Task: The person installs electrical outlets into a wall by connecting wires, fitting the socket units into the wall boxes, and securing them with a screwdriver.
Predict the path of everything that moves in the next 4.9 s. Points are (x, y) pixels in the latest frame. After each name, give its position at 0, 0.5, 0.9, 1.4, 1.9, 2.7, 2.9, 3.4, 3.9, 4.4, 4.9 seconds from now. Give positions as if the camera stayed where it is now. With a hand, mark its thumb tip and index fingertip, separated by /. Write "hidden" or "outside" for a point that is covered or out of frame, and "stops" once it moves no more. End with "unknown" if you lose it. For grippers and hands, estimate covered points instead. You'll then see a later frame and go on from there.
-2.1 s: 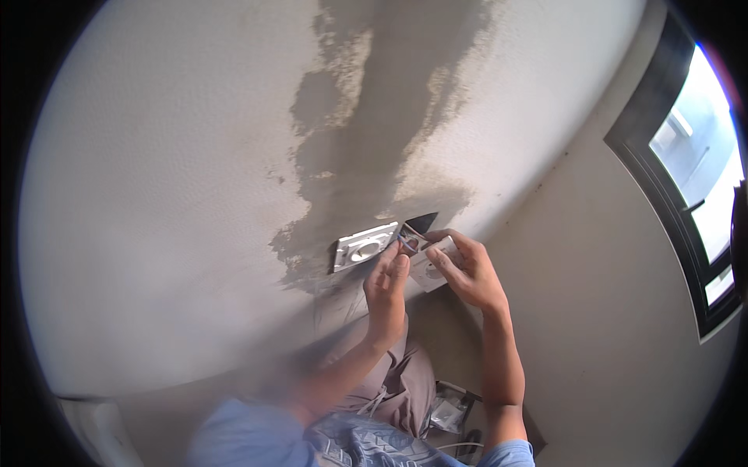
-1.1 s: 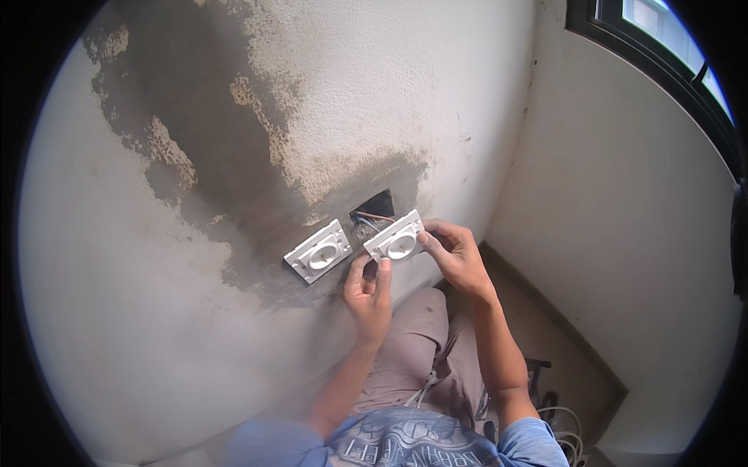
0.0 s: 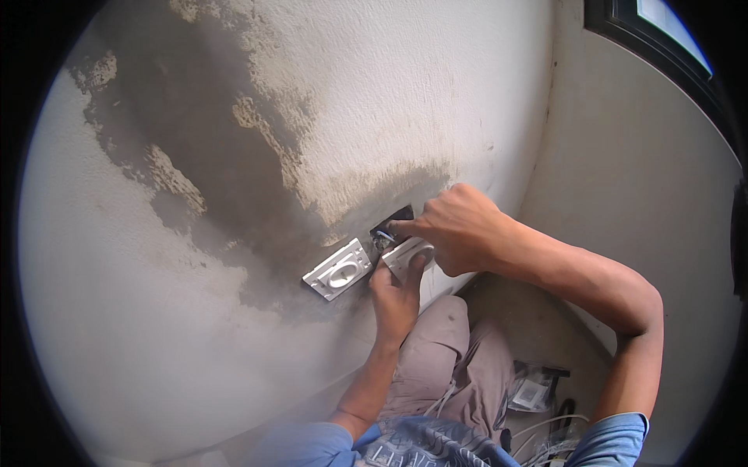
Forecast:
white socket unit: (408, 258) (412, 265) (425, 263) (430, 258) (427, 252) (427, 252) (421, 244) (411, 247) (417, 246) (412, 243) (382, 239)
bunch of electrical wires: (385, 237) (387, 237) (394, 237) (402, 234) (411, 230) (397, 225) (402, 224) (403, 218) (397, 224) (397, 217) hidden
left hand: (421, 256)/(413, 243) (421, 266)/(410, 249) (431, 264)/(417, 242) (439, 257)/(426, 228) (431, 260)/(419, 239) (423, 245)/(418, 226) (425, 241)/(417, 221) (421, 239)/(413, 221) (427, 246)/(411, 226) (415, 247)/(392, 228) (378, 264)/(374, 250)
right hand: (444, 243)/(398, 223) (450, 251)/(381, 241) (468, 248)/(395, 223) (430, 234)/(416, 216) (411, 232)/(403, 235) (403, 279)/(385, 238) (401, 279)/(392, 228) (395, 283)/(392, 221) (390, 273)/(405, 216) (419, 244)/(439, 192) (397, 206)/(420, 164)

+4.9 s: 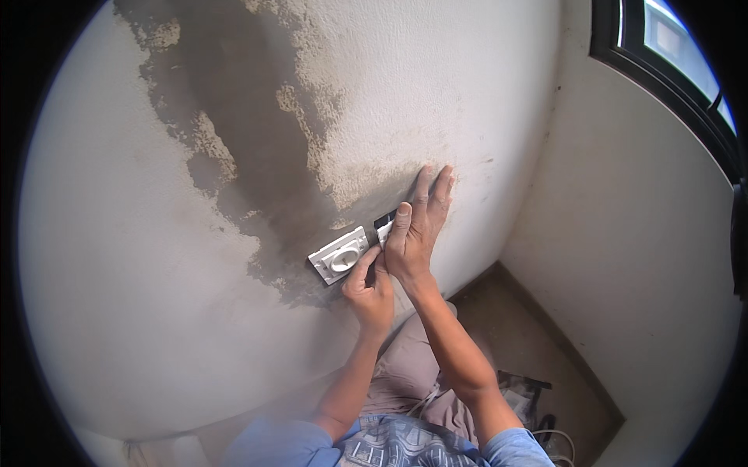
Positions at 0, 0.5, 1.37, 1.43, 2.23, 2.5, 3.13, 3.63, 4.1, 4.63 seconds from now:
white socket unit: (387, 232) (386, 225) (394, 224) (394, 221) (396, 219) (394, 218) (396, 222) stops
left hand: (380, 257)/(378, 244) (356, 274)/(371, 261) (371, 244)/(421, 208) (372, 243)/(420, 208) (372, 234)/(417, 204) (369, 229)/(415, 202) (367, 232)/(418, 202) (370, 232)/(411, 161) (377, 231)/(402, 154) (378, 239)/(406, 160)
right hand: (404, 202)/(428, 167) (396, 198)/(432, 163) (403, 223)/(409, 235) (402, 223)/(408, 236) (370, 251)/(410, 219) (369, 247)/(411, 217) (435, 207)/(458, 189) (433, 186)/(469, 165) (436, 185)/(471, 165) (366, 254)/(410, 221)

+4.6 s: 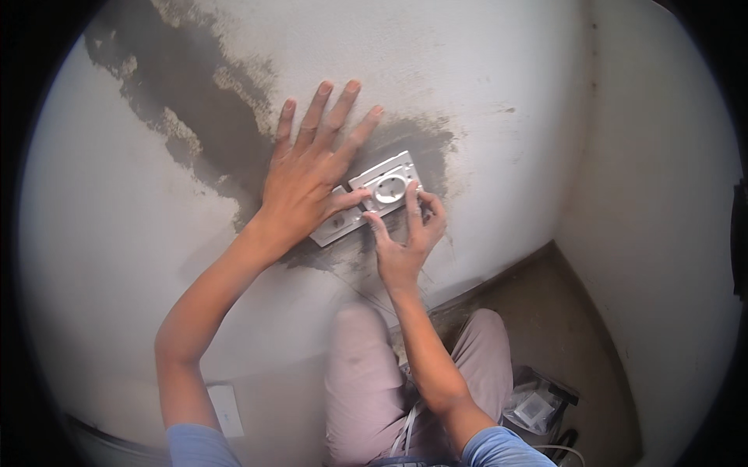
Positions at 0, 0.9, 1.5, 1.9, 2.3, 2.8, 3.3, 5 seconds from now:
cardboard box of bagged parts: (536, 404) (536, 404) (536, 404) (536, 404) (537, 409) (536, 380) (533, 391) (520, 390)
left hand: (367, 201)/(379, 112) (413, 333)/(420, 329) (500, 343)/(502, 343) (516, 372)/(521, 370) (535, 413)/(545, 409) (563, 344)/(566, 331) (558, 352)/(562, 344) (531, 368)/(536, 365)
right hand: (365, 218)/(413, 183) (385, 214)/(425, 177) (444, 253)/(478, 213) (553, 441)/(546, 447) outside outside outside (517, 434)/(526, 424)

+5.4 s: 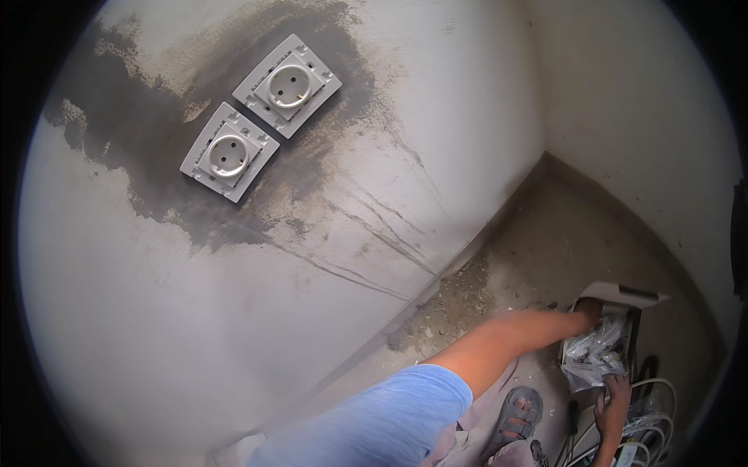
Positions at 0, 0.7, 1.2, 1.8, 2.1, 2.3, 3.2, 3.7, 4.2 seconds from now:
small clear screw bag: hidden (598, 360) (588, 377) (604, 357) (588, 381) (590, 390) hidden hidden hidden
small metal screw: hidden hidden hidden hidden hidden hidden (570, 368) (596, 368) (593, 362)
gray-handled screwdriver: (573, 423) (573, 423) (573, 423) (573, 423) (573, 423) (573, 423) (573, 423) (611, 434) (628, 434)
left hand: (593, 313)/(592, 311) (593, 367)/(596, 357) (587, 378)/(591, 367) (611, 337)/(612, 337) (604, 371)/(604, 369) (601, 385)/(601, 382) (586, 352)/(591, 352) (603, 353)/(601, 363) (598, 344)/(593, 360)
right hand: (604, 393)/(607, 379) (620, 378)/(616, 366) (597, 379)/(592, 375) (616, 368)/(611, 361) (609, 389)/(595, 373) (609, 386)/(594, 369) (600, 453)/(604, 451) (599, 443)/(623, 431) (620, 440)/(654, 458)

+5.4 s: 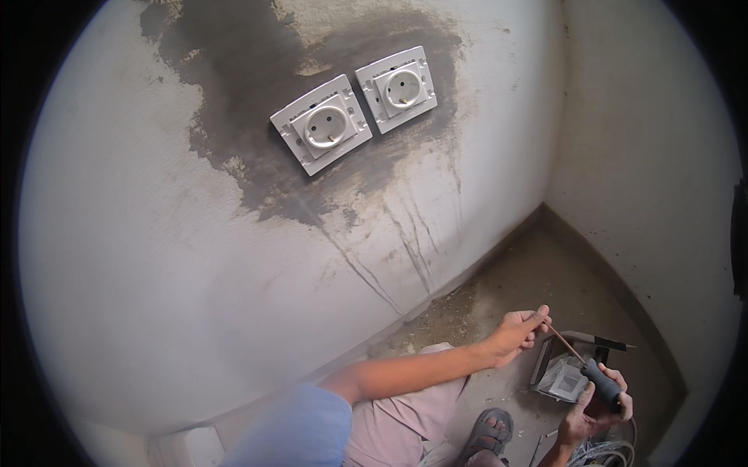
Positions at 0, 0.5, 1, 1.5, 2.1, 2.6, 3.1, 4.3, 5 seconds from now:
small metal screw: (545, 321) (495, 282) (478, 269) (410, 127) (401, 111) (399, 109) (410, 113) (409, 111) (391, 105)
gray-handled screwdriver: (594, 374) (554, 339) (546, 329) (515, 206) (478, 158) (470, 147) (495, 157) (492, 154) (476, 156)
left hand: (544, 307)/(547, 325) (495, 274)/(500, 281) (478, 274)/(489, 272) (409, 135)/(429, 125) (392, 113)/(412, 106) (394, 115)/(414, 106) (398, 113)/(422, 106) (405, 117)/(428, 105) (412, 121)/(431, 112)
right hand: (591, 387)/(620, 390) (557, 358)/(574, 348) (554, 349)/(571, 335) (539, 261)/(553, 232) (515, 217)/(513, 175) (517, 198)/(526, 152) (537, 206)/(542, 153) (536, 182)/(550, 138) (534, 190)/(542, 145)

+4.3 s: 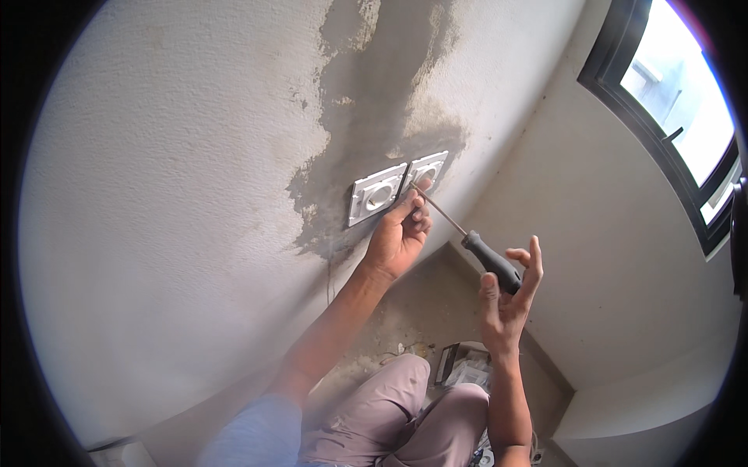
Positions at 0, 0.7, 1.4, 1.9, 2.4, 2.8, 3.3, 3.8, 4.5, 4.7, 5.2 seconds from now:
left hand: (413, 192)/(426, 183) (421, 199)/(431, 193) (423, 194)/(436, 191) (421, 191)/(436, 188) (424, 190)/(438, 186) (422, 191)/(435, 186) (424, 192)/(436, 187) (424, 192)/(439, 187) stops
right hand: (497, 266)/(507, 243) (494, 269)/(502, 245) (496, 270)/(507, 245) (503, 269)/(507, 245) (501, 263)/(510, 237) (502, 263)/(509, 238) (492, 279)/(490, 252) (489, 282)/(487, 252) (506, 265)/(502, 239) (491, 274)/(495, 240) (489, 277)/(489, 247)

